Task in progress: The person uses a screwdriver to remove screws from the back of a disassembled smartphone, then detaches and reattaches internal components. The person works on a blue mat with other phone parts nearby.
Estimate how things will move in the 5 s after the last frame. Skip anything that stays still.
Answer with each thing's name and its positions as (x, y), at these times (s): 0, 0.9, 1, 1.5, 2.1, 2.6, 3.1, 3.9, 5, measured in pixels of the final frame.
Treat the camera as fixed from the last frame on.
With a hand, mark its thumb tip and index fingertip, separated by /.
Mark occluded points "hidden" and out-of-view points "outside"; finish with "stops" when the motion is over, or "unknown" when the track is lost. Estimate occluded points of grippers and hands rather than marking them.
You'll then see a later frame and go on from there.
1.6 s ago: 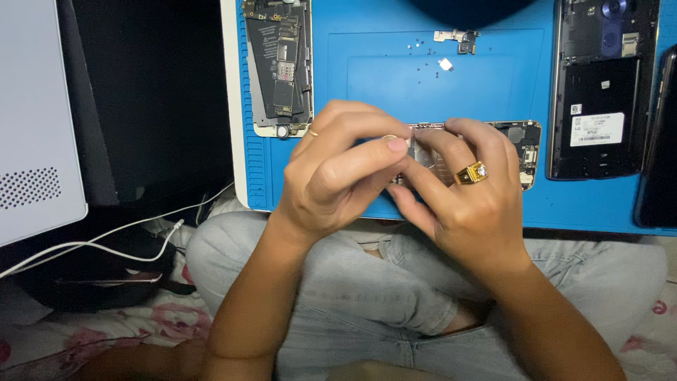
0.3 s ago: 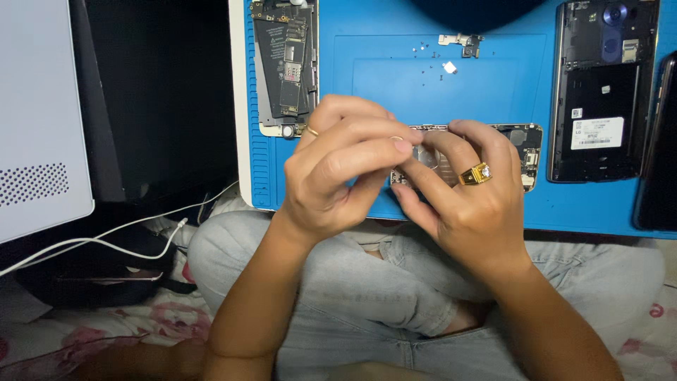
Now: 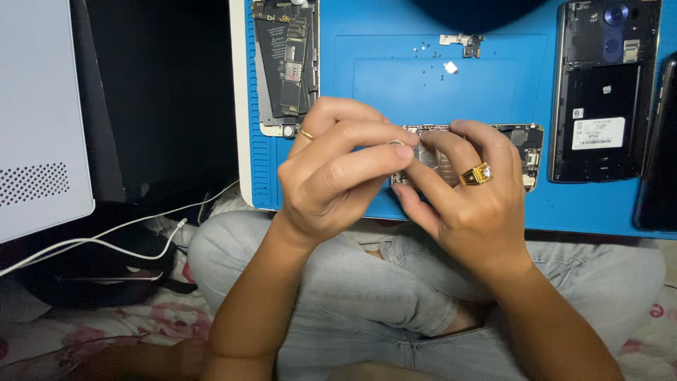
gold precision screwdriver: (396, 147) (298, 162) (349, 226) hidden hidden (283, 101) (273, 88) (266, 83) (300, 154)
open gold phone housing: (467, 158) (467, 158) (467, 158) (467, 158) (467, 158) (467, 158) (466, 156) (451, 161) (451, 164)
phone logic board: (293, 62) (293, 62) (293, 62) (293, 62) (293, 62) (293, 62) (293, 62) (302, 73) (482, 142)
left hand: (394, 160)/(404, 151) (324, 178)/(323, 175) (408, 274)/(364, 236) outside (407, 333)/(449, 329) (301, 99)/(297, 96) (312, 94)/(284, 80) (299, 86)/(284, 92) (371, 156)/(344, 132)
right hand: (398, 172)/(408, 156) (405, 170)/(412, 158) (422, 161)/(419, 154) (446, 156)/(434, 153) (450, 156)/(437, 152) (438, 197)/(460, 125) (431, 186)/(461, 121) (410, 189)/(440, 128) (506, 152)/(499, 150)

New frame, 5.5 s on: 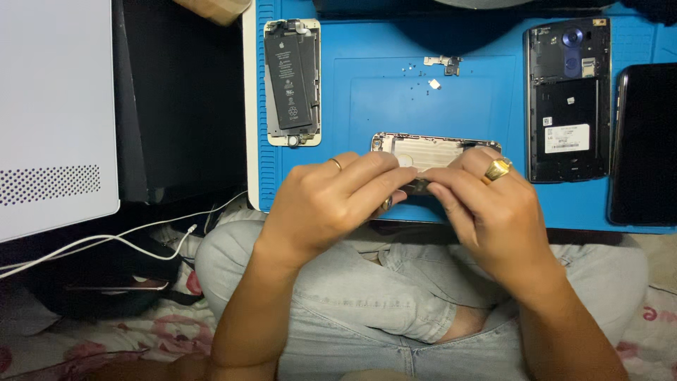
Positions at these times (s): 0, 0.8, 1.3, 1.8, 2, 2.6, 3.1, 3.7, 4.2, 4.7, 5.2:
gold precision screwdriver: (385, 202) (370, 151) (372, 150) (386, 154) (390, 154) (377, 149) (379, 150) (391, 156) (380, 157) (370, 159) (359, 161)
phone logic board: (417, 186) (400, 142) (405, 143) (416, 149) (418, 149) (409, 143) (410, 145) (421, 149) stops
left hand: (403, 184)/(409, 171) (382, 148)/(381, 132) (386, 150)/(386, 132) (396, 151)/(398, 139) (401, 150)/(402, 136) (389, 147)/(390, 133) (391, 150)/(392, 135) (406, 156)/(407, 139) (405, 150)/(412, 142) (380, 154)/(407, 150) (361, 158)/(369, 153)
right hand: (434, 181)/(427, 173) (374, 198)/(372, 174) (376, 199)/(379, 170) (404, 191)/(383, 178) (405, 186)/(387, 179) (397, 184)/(384, 178) (408, 181)/(385, 175) (404, 186)/(391, 174) (408, 183)/(390, 174) (401, 186)/(393, 177) (408, 174)/(410, 164)

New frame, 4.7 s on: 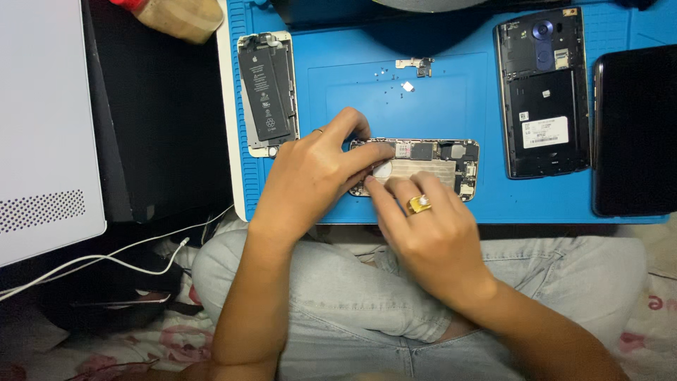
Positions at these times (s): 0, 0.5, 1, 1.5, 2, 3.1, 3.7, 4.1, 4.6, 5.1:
gold precision screwdriver: (350, 164) (339, 167) (338, 167) (335, 164) (337, 163) hidden (293, 176) (330, 116) (341, 113) (342, 114)
left hand: (360, 158)/(385, 152) (342, 163)/(348, 158) (342, 164)/(344, 158) (334, 159)/(344, 152) (336, 158)/(347, 150) (350, 173)/(374, 154) (313, 168)/(323, 138) (336, 109)/(342, 108) (347, 108)/(352, 108) (348, 109)/(354, 107)
right hand: (380, 188)/(372, 180) (386, 177)/(387, 166) (370, 185)/(364, 175) (378, 188)/(366, 179) (367, 187)/(370, 176) (410, 183)/(430, 144) (408, 196)/(419, 150) (396, 197)/(408, 163) (395, 190)/(407, 167) (394, 188)/(404, 173)

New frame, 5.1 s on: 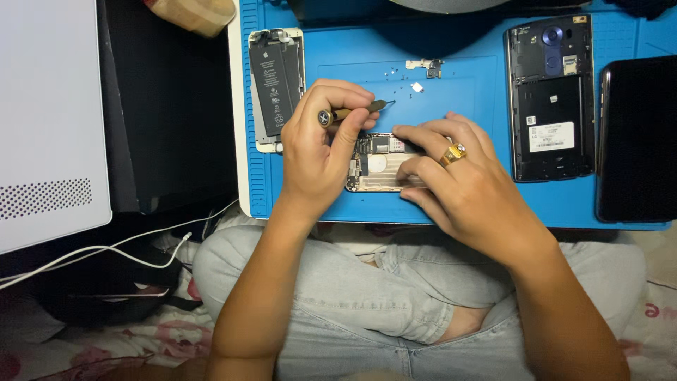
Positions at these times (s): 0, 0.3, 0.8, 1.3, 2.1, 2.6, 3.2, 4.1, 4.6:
gold precision screwdriver: (352, 112) (338, 126) (366, 144) (366, 146) (367, 148) (362, 126) (382, 127) hidden hidden
left hand: (359, 108)/(364, 106) (338, 119)/(342, 118) (363, 139)/(371, 138) (363, 140)/(372, 141) (366, 141)/(372, 143) (387, 133)/(346, 97) (402, 137)/(373, 116) (411, 126)/(415, 115) (423, 129)/(416, 115)
right hand: (399, 188)/(410, 173) (407, 168)/(426, 135) (413, 153)/(430, 152) (418, 152)/(433, 160) (419, 151)/(434, 161) (419, 145)/(422, 138) (418, 145)/(422, 142) (417, 143)/(424, 144) (419, 142)/(426, 146)

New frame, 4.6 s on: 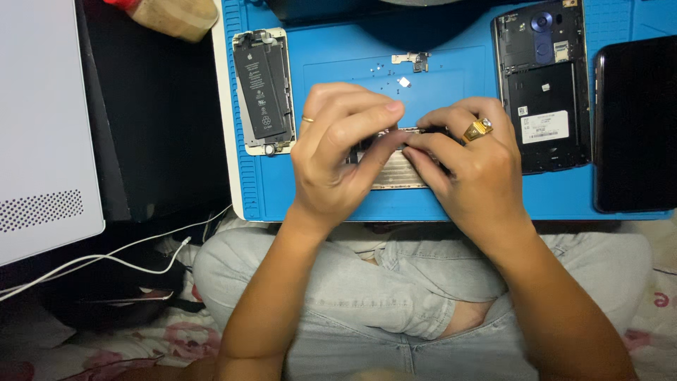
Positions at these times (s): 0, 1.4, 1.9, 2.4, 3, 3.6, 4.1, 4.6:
gold precision screwdriver: hidden hidden (382, 116) (299, 121) (250, 112) (295, 113) (329, 113) (337, 124)
open gold phone housing: (403, 159) (403, 159) (403, 159) (399, 161) (414, 141) (366, 150) (368, 154) (372, 161)
left hand: (404, 125)/(394, 111) (401, 125)/(402, 110) (388, 123)/(379, 99) (306, 125)/(259, 102) (283, 131)/(303, 124) (357, 150)/(354, 143) (361, 155)/(360, 155) (368, 164)/(361, 172)
right hand: (406, 137)/(414, 140) (405, 137)/(413, 141) (403, 144)/(416, 127) (404, 195)/(416, 117) (405, 184)/(442, 104) (429, 165)/(402, 140) (418, 177)/(407, 144) (421, 174)/(412, 152)

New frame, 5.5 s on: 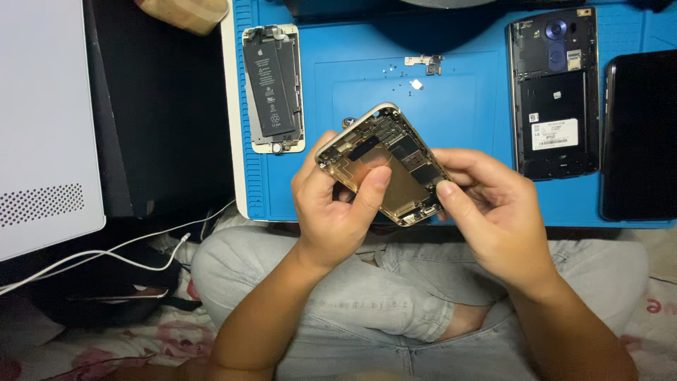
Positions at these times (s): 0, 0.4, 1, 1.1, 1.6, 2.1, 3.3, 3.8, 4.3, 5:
gold precision screwdriver: (350, 125) (350, 125) (361, 126) (363, 126) (372, 127) (287, 123) (258, 112) (253, 108) (255, 108) (283, 109)
open gold phone housing: (383, 165) (384, 166) (385, 162) (385, 162) (398, 173) (422, 163) (403, 169) stops
left hand: (382, 168)/(377, 166) (383, 170)/(380, 165) (383, 164)/(381, 155) (382, 163)/(381, 152) (397, 170)/(391, 175) (326, 134)/(327, 123) (286, 125)/(299, 123) (284, 123)/(294, 122) (285, 123)/(296, 121) (311, 130)/(323, 122)
right hand: (439, 184)/(424, 154) (438, 185)/(425, 156) (434, 185)/(421, 158) (433, 186)/(417, 159) (391, 222)/(445, 124) (430, 199)/(440, 117) (436, 132)/(433, 97) (439, 68)/(445, 56) (444, 56)/(447, 61) (459, 60)/(458, 69)

